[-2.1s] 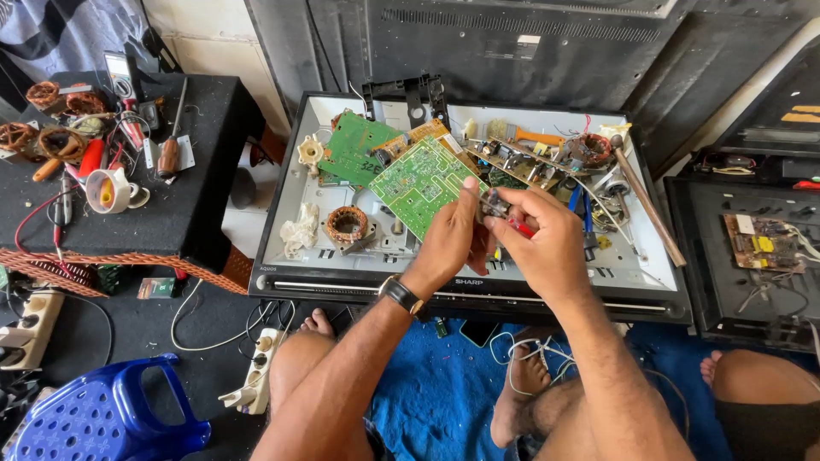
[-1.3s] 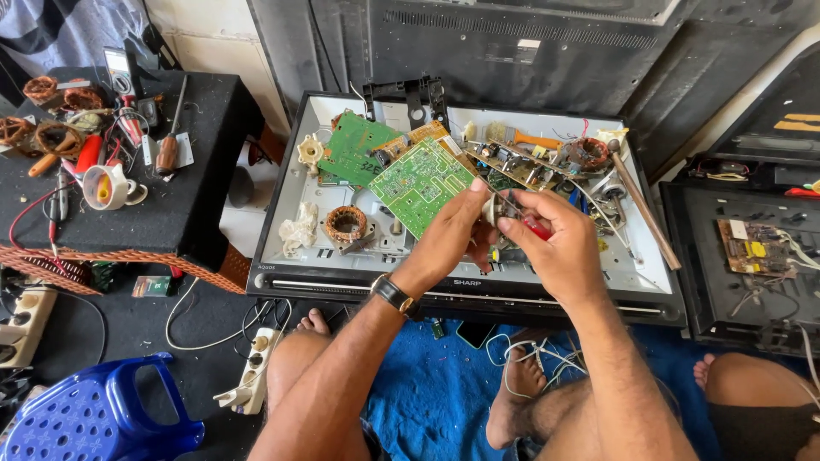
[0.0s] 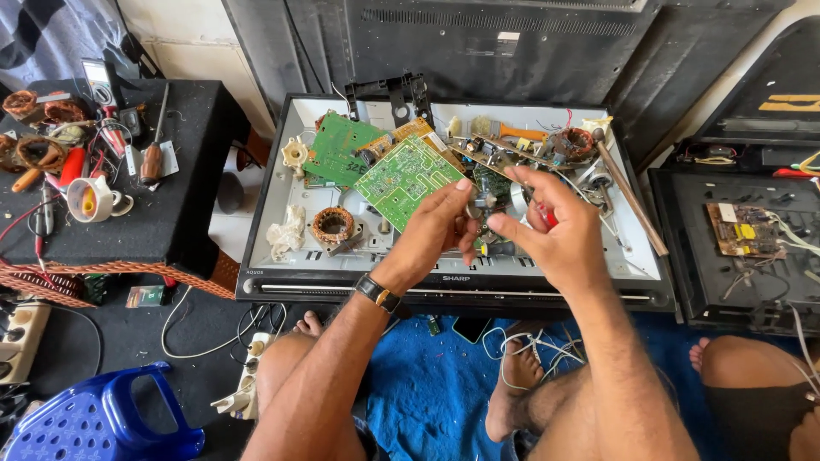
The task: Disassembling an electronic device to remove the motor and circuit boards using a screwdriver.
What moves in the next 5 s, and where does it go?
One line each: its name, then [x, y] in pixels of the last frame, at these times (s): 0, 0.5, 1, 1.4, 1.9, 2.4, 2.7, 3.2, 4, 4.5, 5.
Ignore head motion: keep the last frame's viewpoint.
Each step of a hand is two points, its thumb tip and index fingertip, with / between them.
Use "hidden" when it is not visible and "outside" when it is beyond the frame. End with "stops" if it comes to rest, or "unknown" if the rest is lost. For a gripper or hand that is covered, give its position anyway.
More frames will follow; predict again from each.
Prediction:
red-handled screwdriver: [542, 211] [522, 220] [521, 223] [507, 219] [513, 221] [514, 225] [512, 219] [514, 220] [523, 214] stops
small motor with white gear: [519, 200] [489, 210] [476, 207] [478, 206] [480, 206] [477, 208] [483, 199] [484, 201] [492, 191] stops
left hand: [461, 180]/[479, 206] [472, 192]/[481, 219] [455, 178]/[482, 218] [457, 181]/[475, 215] [464, 180]/[482, 224] [457, 182]/[480, 223] [469, 191]/[489, 194] [464, 187]/[485, 191] [483, 194]/[491, 174] [470, 182]/[491, 174] [476, 185]/[495, 180]
right hand: [490, 219]/[509, 175] [479, 223]/[502, 207] [477, 238]/[488, 190] [467, 213]/[490, 210] [476, 219]/[496, 208] [476, 221]/[487, 204] [480, 206]/[492, 203] [482, 209]/[492, 198] [494, 203]/[505, 191] stops

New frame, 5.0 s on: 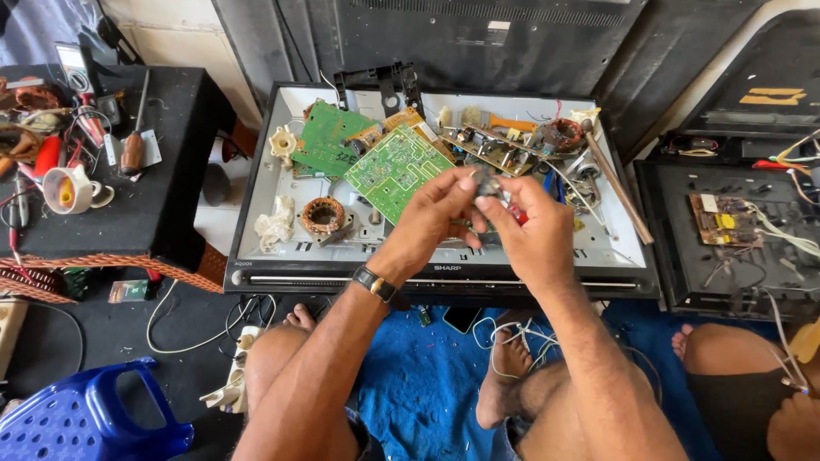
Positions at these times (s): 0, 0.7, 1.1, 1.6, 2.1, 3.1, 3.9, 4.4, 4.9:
red-handled screwdriver: [512, 209] [528, 196] [519, 208] [523, 213] [520, 212] [514, 210] [510, 216] [508, 219] [516, 219]
small motor with white gear: [483, 186] [492, 183] [482, 194] [482, 199] [480, 198] [478, 196] [479, 201] [480, 203] [493, 214]
left hand: [468, 178]/[486, 173] [461, 174]/[474, 191] [471, 192]/[471, 206] [466, 192]/[472, 209] [474, 203]/[468, 201] [467, 188]/[473, 210] [447, 199]/[446, 190] [460, 231]/[464, 212] [488, 222]/[480, 225]
right hand: [481, 196]/[491, 185] [505, 186]/[497, 183] [489, 199]/[490, 201] [487, 206]/[491, 203] [494, 193]/[494, 212] [478, 204]/[486, 203] [410, 164]/[395, 184] [500, 189]/[482, 208] [516, 203]/[523, 236]

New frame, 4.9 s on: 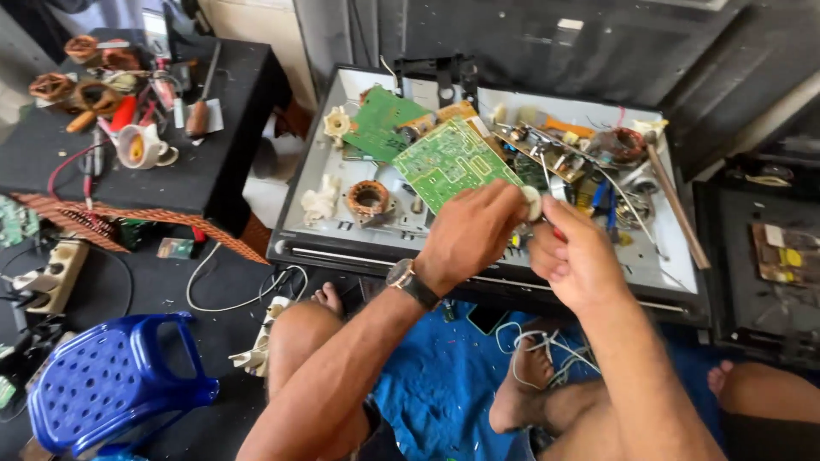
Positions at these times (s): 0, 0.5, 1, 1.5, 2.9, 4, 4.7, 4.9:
red-handled screwdriver: [553, 211] [558, 198] [545, 227] [548, 224] [543, 210] [544, 215] [549, 210] [557, 209]
small motor with white gear: [530, 204] [529, 202] [513, 200] [522, 205] [511, 189] hidden hidden hidden
left hand: [525, 210]/[516, 213] [521, 200]/[507, 208] [500, 176]/[503, 218] [515, 195]/[507, 200] [511, 192]/[516, 179] [360, 165]/[341, 152] [411, 185]/[452, 155] [412, 174]/[451, 154]
right hand: [555, 195]/[559, 230] [547, 194]/[543, 221] [517, 212]/[528, 200] [539, 195]/[538, 222] [520, 199]/[517, 200] [531, 216]/[529, 206] [538, 214]/[538, 202] [544, 210]/[544, 202]

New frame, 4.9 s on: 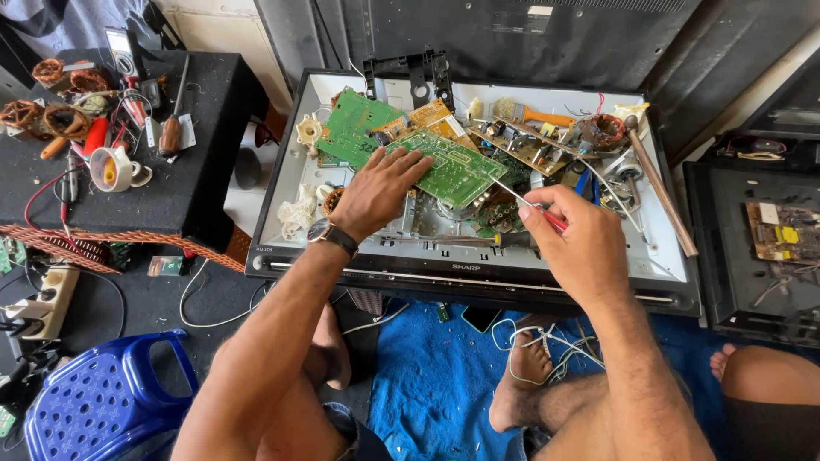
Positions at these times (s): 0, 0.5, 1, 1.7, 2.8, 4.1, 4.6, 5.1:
red-handled screwdriver: [539, 210] [536, 210] [529, 210] [519, 216] [557, 209] [552, 222] [540, 220] [560, 203]
large green circuit board: [445, 169] [403, 96] [392, 151] [418, 201] [309, 174] stops
black plastic disc clamp bracket: [411, 74] [411, 74] [411, 74] [411, 74] [411, 74] [420, 48] [444, 19] [471, 7]
left hand: [394, 181]/[432, 158] [391, 119]/[385, 93] [371, 137]/[372, 134] [414, 181]/[414, 167] [277, 166]/[271, 172] [452, 81]/[424, 87] [463, 51]/[438, 43] [406, 70]/[407, 11]
right hand: [526, 212]/[526, 203] [524, 212]/[522, 204] [518, 214]/[517, 205] [510, 223]/[511, 208] [544, 212]/[546, 200] [542, 223]/[548, 205] [535, 223]/[539, 209] [545, 201]/[545, 188]

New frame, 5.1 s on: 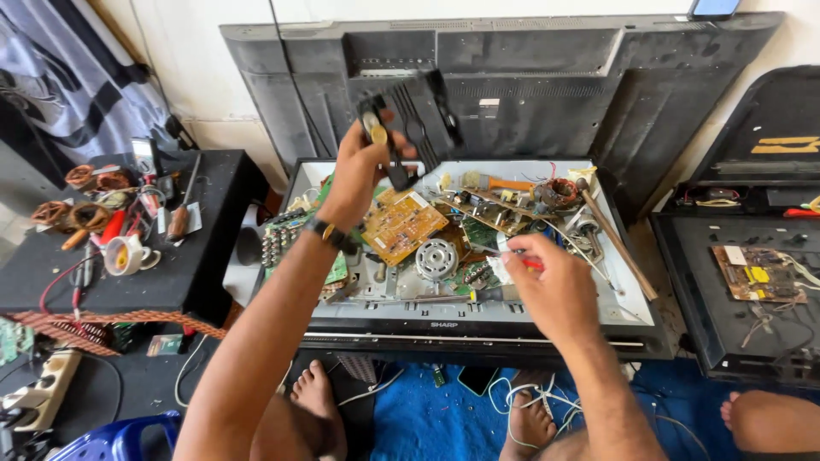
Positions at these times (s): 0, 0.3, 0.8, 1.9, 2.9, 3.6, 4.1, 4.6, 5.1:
red-handled screwdriver: [519, 259] [510, 250] [470, 250] [466, 251] [468, 251] [456, 251] [467, 250] [460, 250] [468, 254]
black plastic disc clamp bracket: [410, 125] [408, 239] [410, 261] stops
left hand: [386, 158]/[388, 116] [378, 245]/[394, 218] [387, 252]/[414, 226] [398, 248]/[424, 231] [400, 231]/[416, 217] stops
right hand: [506, 257]/[506, 247] [504, 252]/[503, 240] [456, 248]/[455, 238] [460, 245]/[456, 237] [463, 247]/[459, 238] [459, 251]/[450, 247] [474, 245]/[465, 235] [463, 247]/[454, 243] [460, 250]/[462, 229]

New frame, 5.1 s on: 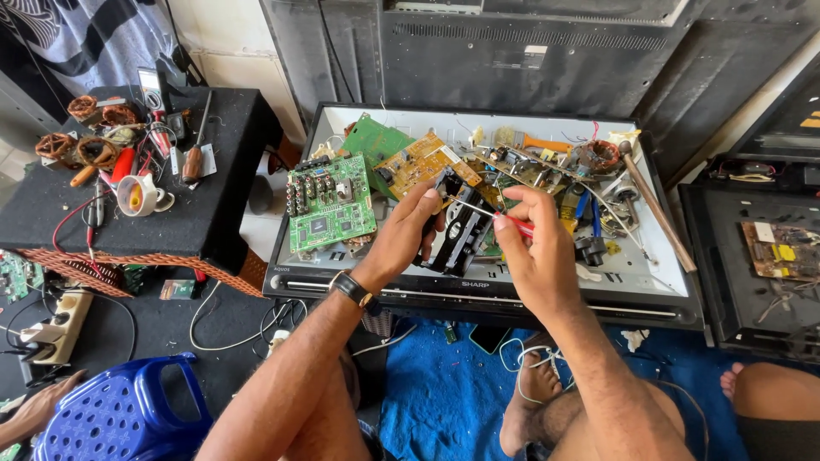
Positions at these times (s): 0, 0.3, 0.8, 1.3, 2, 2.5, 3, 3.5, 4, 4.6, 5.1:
right hand: [499, 216]/[501, 194] [501, 216]/[508, 191] [505, 216]/[504, 200] [507, 216]/[507, 201] [506, 216]/[510, 200] [501, 224]/[508, 196] [505, 215]/[510, 196] [505, 219]/[512, 195] [502, 218]/[518, 190] [506, 217]/[509, 195] [500, 223]/[510, 198]

